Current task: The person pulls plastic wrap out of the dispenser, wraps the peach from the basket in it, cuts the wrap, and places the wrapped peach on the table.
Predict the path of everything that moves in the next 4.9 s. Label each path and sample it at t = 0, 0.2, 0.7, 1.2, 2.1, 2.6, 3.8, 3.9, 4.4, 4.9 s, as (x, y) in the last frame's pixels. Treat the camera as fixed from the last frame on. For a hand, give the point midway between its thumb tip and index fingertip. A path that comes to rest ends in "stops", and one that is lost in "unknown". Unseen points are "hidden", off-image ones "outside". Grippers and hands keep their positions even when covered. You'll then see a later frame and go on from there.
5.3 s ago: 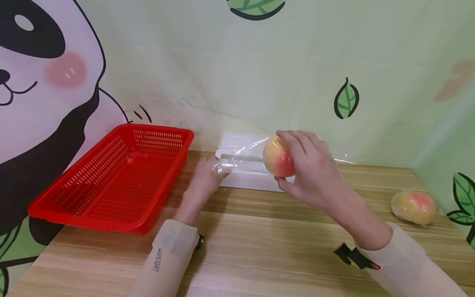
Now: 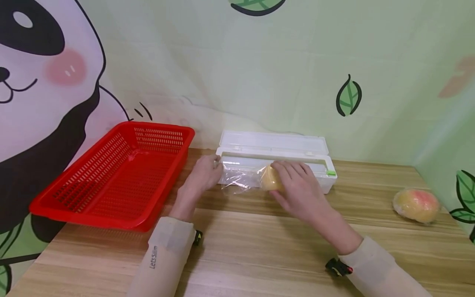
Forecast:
yellow-pink peach: (273, 178) (275, 174) (275, 171) (276, 168) (274, 163) (274, 162) (276, 151) (276, 150) (278, 149) (281, 150)
clear plastic wrap sheet: (249, 178) (251, 175) (251, 172) (251, 168) (251, 163) (250, 162) (252, 152) stops
right hand: (266, 177) (268, 175) (268, 170) (267, 170) (267, 164) (268, 160) (271, 150) (271, 149) (272, 149) (275, 149)

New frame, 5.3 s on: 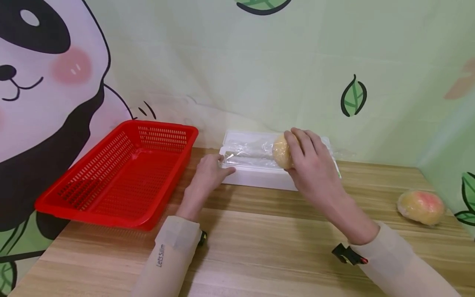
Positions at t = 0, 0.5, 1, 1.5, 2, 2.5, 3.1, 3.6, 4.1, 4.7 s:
yellow-pink peach: (286, 152) (289, 155) (290, 157) (293, 159) (292, 157) (291, 173) (289, 193) (285, 206) (281, 209) (280, 209)
clear plastic wrap sheet: (259, 153) (261, 156) (262, 159) (266, 161) (265, 162) (265, 176) (265, 192) (262, 201) (261, 205) (263, 200)
left hand: (228, 164) (228, 164) (227, 164) (221, 163) (220, 164) (224, 163) (223, 164) (222, 159) stops
right hand: (282, 150) (283, 153) (286, 156) (288, 159) (286, 155) (286, 170) (284, 191) (278, 203) (273, 207) (272, 204)

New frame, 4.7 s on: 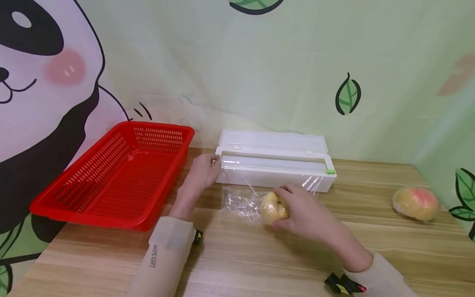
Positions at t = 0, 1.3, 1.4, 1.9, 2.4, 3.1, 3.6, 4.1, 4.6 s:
yellow-pink peach: (275, 208) (278, 205) (289, 209) stops
clear plastic wrap sheet: (255, 199) (270, 197) (271, 197) (280, 198) (280, 197) (323, 203) stops
left hand: (218, 156) (248, 196) (248, 196) (247, 198) (249, 198) (258, 186) (288, 180) (305, 177) (320, 179)
right hand: (267, 203) (279, 199) (283, 200) (296, 201) (303, 204) (322, 173) (317, 169) stops

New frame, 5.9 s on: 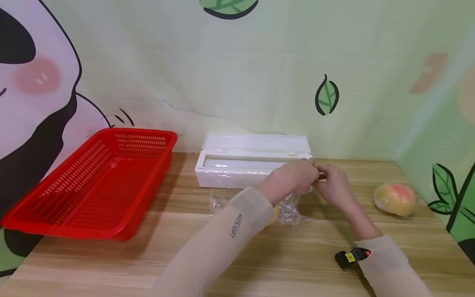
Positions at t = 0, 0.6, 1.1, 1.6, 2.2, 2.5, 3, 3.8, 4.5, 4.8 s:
left hand: (301, 182) (301, 182) (291, 178) (286, 175) (267, 172) (261, 168) (253, 166) (226, 165) (216, 165) (205, 166)

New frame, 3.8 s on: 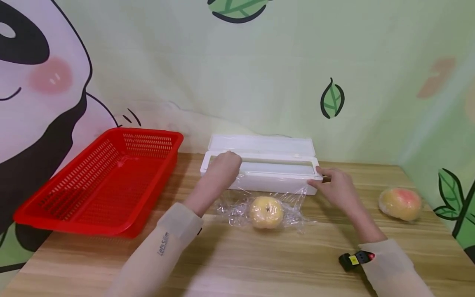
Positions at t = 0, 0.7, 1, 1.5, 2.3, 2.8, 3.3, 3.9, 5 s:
yellow-pink peach: (266, 212) (266, 212) (266, 212) (266, 212) (267, 232) (268, 227) (266, 223) (265, 221) (265, 217)
clear plastic wrap sheet: (267, 199) (267, 199) (267, 199) (267, 199) (279, 209) (282, 208) (280, 203) (280, 204) (283, 212)
left hand: (231, 166) (221, 166) (210, 167) (214, 163) (265, 229) (267, 221) (265, 214) (265, 209) (264, 203)
right hand: (304, 172) (304, 172) (304, 172) (303, 172) (304, 173) (306, 172) (306, 171) (306, 169) (287, 183)

